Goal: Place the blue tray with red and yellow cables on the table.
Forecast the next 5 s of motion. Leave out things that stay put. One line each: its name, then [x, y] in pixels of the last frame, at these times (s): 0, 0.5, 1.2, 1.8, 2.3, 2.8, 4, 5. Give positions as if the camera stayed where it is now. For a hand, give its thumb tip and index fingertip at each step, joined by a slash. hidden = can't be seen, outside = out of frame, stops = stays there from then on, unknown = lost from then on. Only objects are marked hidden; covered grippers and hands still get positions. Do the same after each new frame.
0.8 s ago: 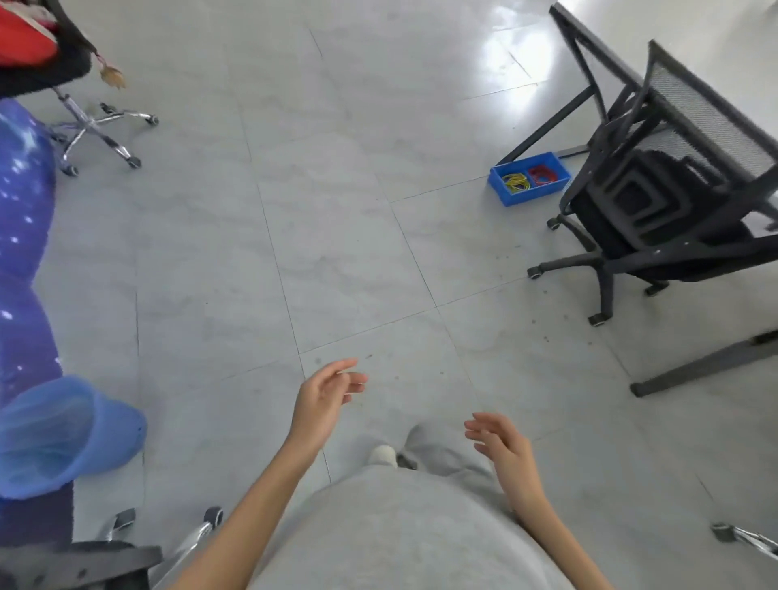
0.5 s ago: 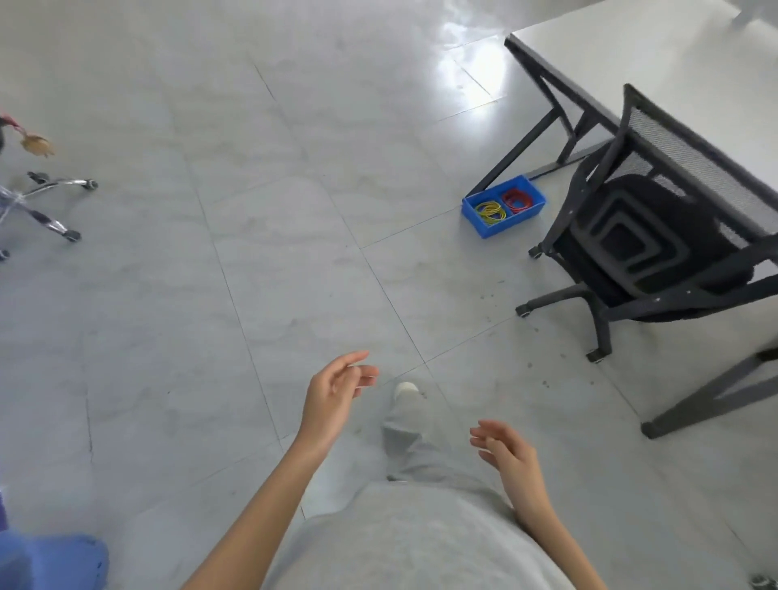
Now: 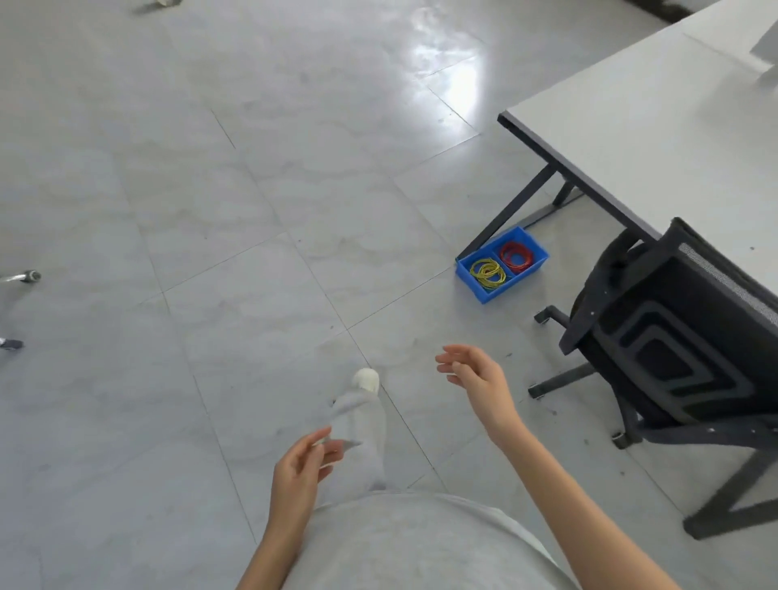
blue tray with red and yellow cables: [501, 264] [501, 264] [501, 264] [504, 260] [492, 280] [485, 297] [477, 330] [472, 284]
left hand: [321, 445]/[336, 432] [397, 181]/[411, 176] [471, 181]/[477, 190] [475, 262]/[482, 264] [461, 291]/[464, 297] [476, 277]/[484, 281] [484, 277]/[470, 279] [497, 187]/[472, 188]
right hand: [457, 368]/[442, 352] [466, 287]/[462, 268] [493, 227]/[495, 218] [477, 289]/[477, 285] [467, 302]/[464, 301] [472, 320]/[469, 325] [493, 358]/[483, 355] [508, 324]/[485, 317]

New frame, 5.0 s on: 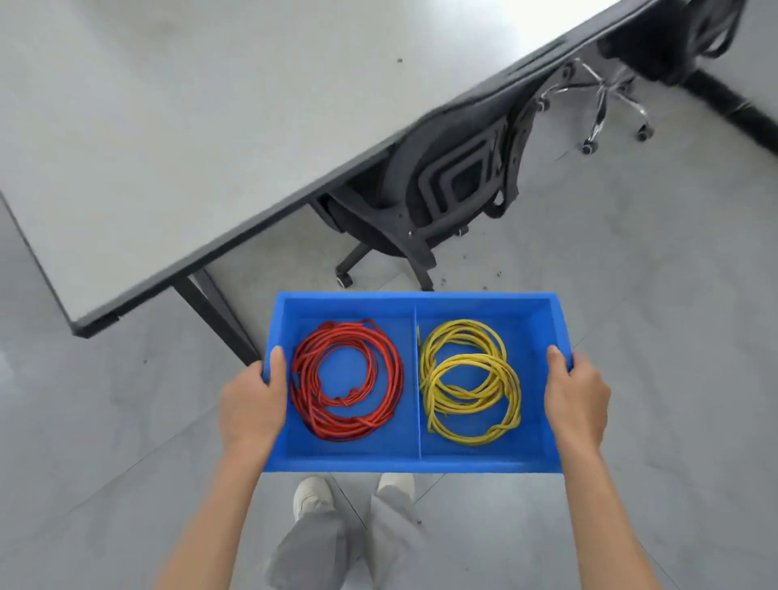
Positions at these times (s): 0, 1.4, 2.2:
blue tray with red and yellow cables: [417, 382] outside outside
left hand: [277, 346]/[271, 393] outside outside
right hand: [558, 345]/[558, 379] outside outside

